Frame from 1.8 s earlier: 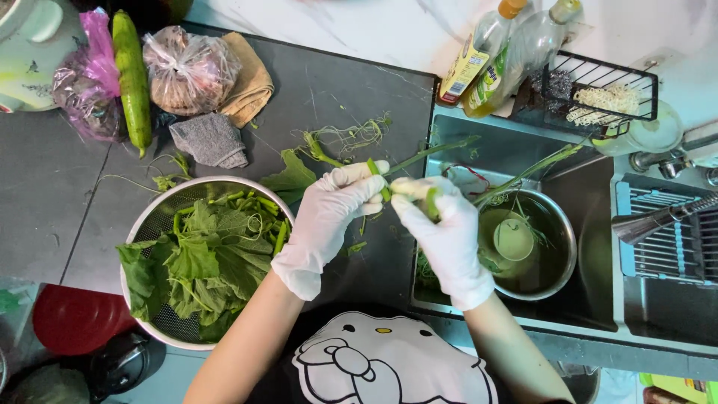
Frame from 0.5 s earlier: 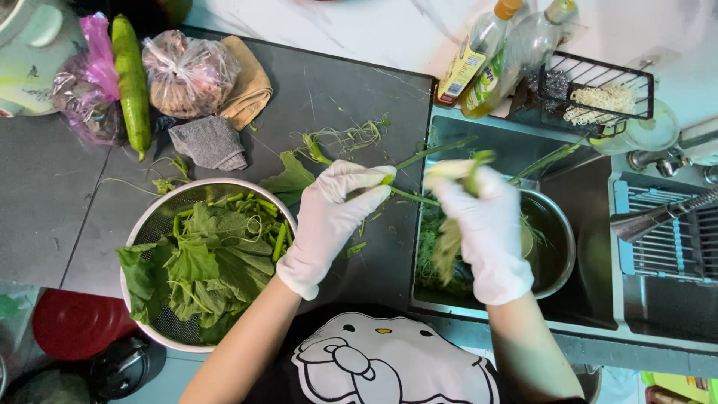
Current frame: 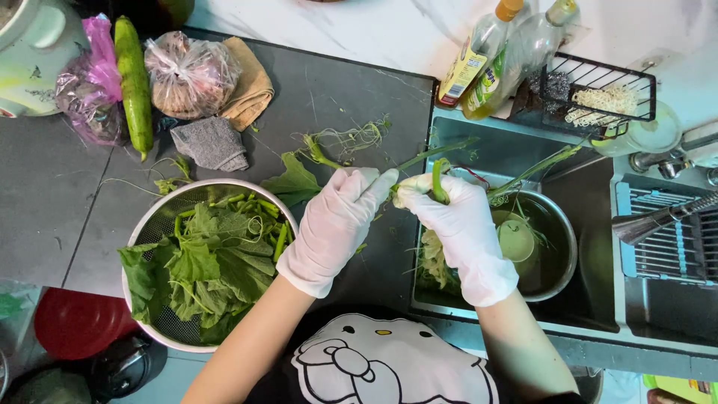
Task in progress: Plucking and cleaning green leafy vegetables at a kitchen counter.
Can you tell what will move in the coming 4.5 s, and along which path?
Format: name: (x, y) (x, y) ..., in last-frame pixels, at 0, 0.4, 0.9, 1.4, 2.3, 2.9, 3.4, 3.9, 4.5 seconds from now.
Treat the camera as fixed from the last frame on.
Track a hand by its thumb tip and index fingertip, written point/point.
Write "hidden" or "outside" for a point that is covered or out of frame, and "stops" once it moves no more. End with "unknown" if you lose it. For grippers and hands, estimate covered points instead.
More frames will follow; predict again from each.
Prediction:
green vine shoot with leafy tip: (435, 219) (428, 216) (428, 217) (425, 216) (379, 194) (388, 189) (404, 189) (365, 178) (290, 156)
short green stem piece: (388, 187) (387, 193) (375, 188) (208, 218) hidden hidden hidden hidden hidden
left hand: (371, 204)/(393, 170) (392, 203)/(386, 184) (379, 199)/(371, 181) (227, 225)/(210, 203) (373, 209)/(364, 194) (356, 187)/(355, 171) (408, 209)/(390, 173) (322, 159)/(329, 162) (240, 152)/(251, 144)
right hand: (397, 196)/(409, 186) (399, 202)/(400, 190) (398, 206)/(400, 195) (394, 202)/(402, 188) (376, 203)/(378, 191) (388, 196)/(388, 185) (417, 191)/(416, 178) (522, 176)/(520, 175) (581, 189)/(579, 190)

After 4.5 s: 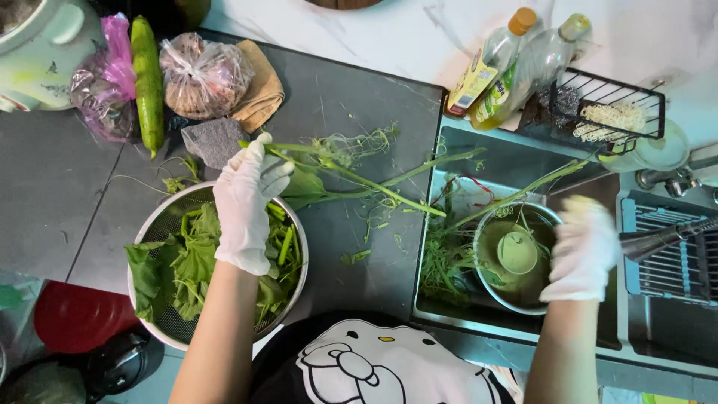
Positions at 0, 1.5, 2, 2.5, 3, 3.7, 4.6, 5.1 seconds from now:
green vine shoot with leafy tip: (303, 155) (362, 189) (339, 213) hidden hidden (334, 210) stops
large green leaf with long stalk: hidden (391, 176) (518, 158) (452, 178) (398, 175) (378, 167) (337, 157) (362, 163)
left hand: (255, 148)/(265, 141) (344, 169)/(338, 170) (317, 177)/(298, 151) (431, 197)/(422, 184) (371, 182)/(387, 154) (364, 182)/(355, 167) (336, 162)/(325, 149) (362, 177)/(359, 167)
right hand: (586, 201)/(584, 202) (431, 153)/(426, 143) (607, 128)/(603, 113) (505, 154)/(492, 150) (405, 181)/(407, 174) (455, 145)/(465, 131) (345, 175)/(352, 151) (362, 174)/(364, 165)

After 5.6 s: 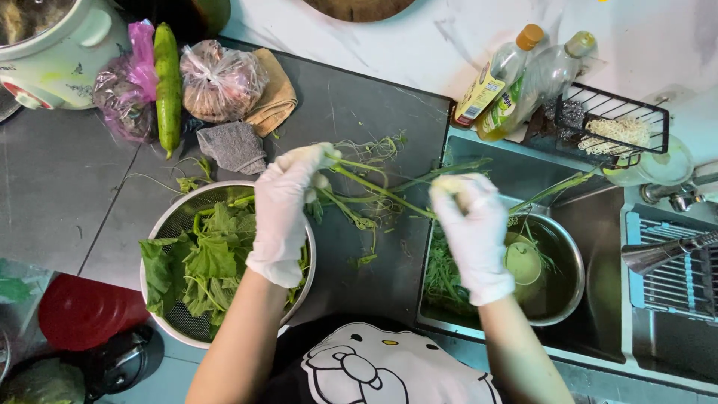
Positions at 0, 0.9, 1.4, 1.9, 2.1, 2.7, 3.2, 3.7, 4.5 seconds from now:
green vine shoot with leafy tip: (346, 210) (346, 210) (346, 210) (346, 210) (346, 210) (336, 194) (346, 202) (390, 199) (357, 254)
large green leaf with long stalk: (339, 164) (317, 164) (281, 174) (230, 248) (253, 245) (208, 247) stops
small green leaf with thin stalk: hidden hidden hidden hidden hidden (299, 177) (303, 167) (247, 152) (341, 191)
left hand: (326, 149)/(327, 151) (299, 140)/(304, 141) (263, 148)/(267, 148) (223, 199)/(222, 200) (232, 230)/(224, 220) (260, 206)/(255, 185) (320, 191)/(312, 176) (247, 159)/(250, 147) (323, 202)/(344, 174)
right hand: (437, 188)/(434, 184) (442, 191)/(446, 187) (332, 207)/(327, 191) (375, 198)/(356, 189) (396, 209)/(394, 190) (343, 202)/(349, 195) (364, 215)/(373, 203) (389, 217)/(397, 214) (355, 202)/(349, 193)

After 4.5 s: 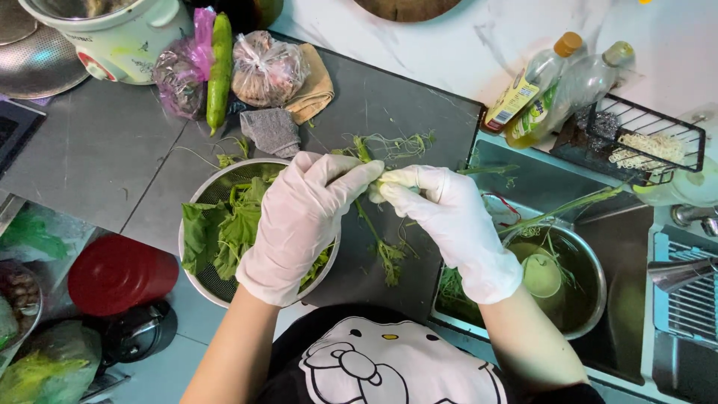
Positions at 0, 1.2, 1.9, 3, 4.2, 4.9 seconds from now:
small green leaf with thin stalk: (376, 177) (349, 161) (415, 172) (395, 193) (345, 172) (265, 198)
left hand: (354, 189)/(379, 163) (320, 139)/(327, 133) (400, 190)/(409, 173) (395, 208)/(399, 188) (310, 156)/(317, 155) (275, 203)/(256, 185)
right hand: (384, 193)/(379, 184) (450, 208)/(451, 203) (415, 190)/(415, 177) (396, 206)/(399, 199) (435, 228)/(438, 222) (371, 237)/(380, 226)

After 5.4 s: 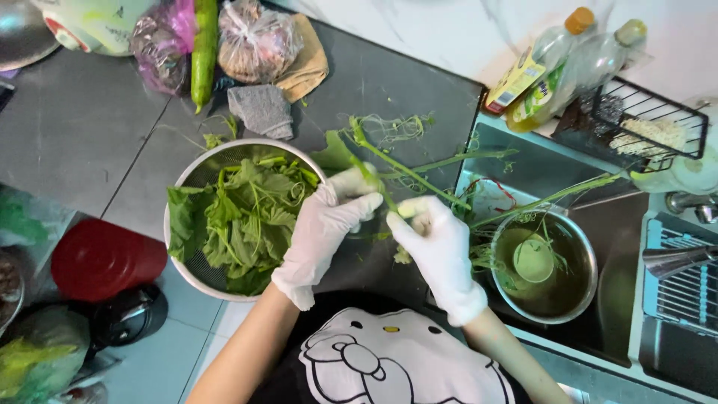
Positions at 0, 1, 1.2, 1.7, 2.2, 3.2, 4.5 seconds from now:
green vine shoot with leafy tip: (388, 202) (456, 174) (435, 182) (387, 189) (372, 199) (375, 199) (413, 211)
left hand: (380, 199)/(361, 175) (409, 219)/(399, 210) (386, 181)/(401, 150) (371, 180)/(367, 164) (365, 170)/(365, 160) (350, 170)/(349, 152) (368, 195)/(389, 166)
right hand: (392, 218)/(402, 213) (452, 198)/(467, 189) (428, 198)/(437, 187) (391, 207)/(402, 191) (374, 209)/(385, 194) (384, 211)/(386, 200) (393, 197)/(392, 186)

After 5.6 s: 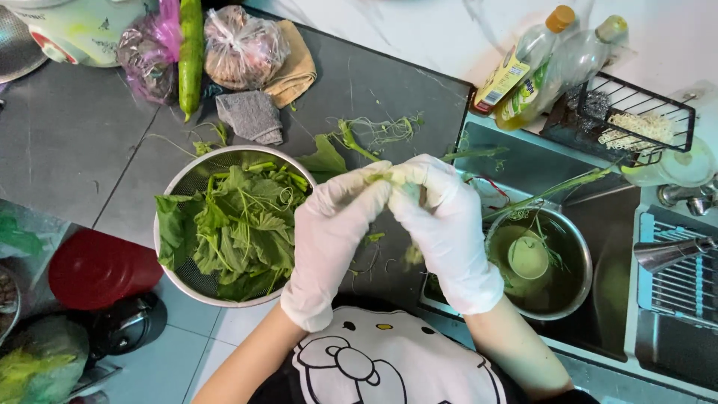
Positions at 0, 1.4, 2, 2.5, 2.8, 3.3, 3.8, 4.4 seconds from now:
green vine shoot with leafy tip: (399, 196) (382, 203) (403, 204) (405, 209) (402, 205) (393, 205) (396, 205) (399, 203)
left hand: (390, 192)/(386, 173) (360, 215)/(343, 171) (373, 213)/(390, 182) (393, 225)/(404, 194) (399, 218)/(402, 200) (393, 201)/(395, 206) (395, 201)/(398, 207) (394, 202)/(399, 199)
right hand: (387, 188)/(389, 183) (392, 195)/(392, 180) (425, 216)/(414, 205) (420, 224)/(414, 208) (408, 215)/(406, 201) (397, 213)/(400, 198) (399, 215)/(403, 200) (395, 213)/(401, 208)

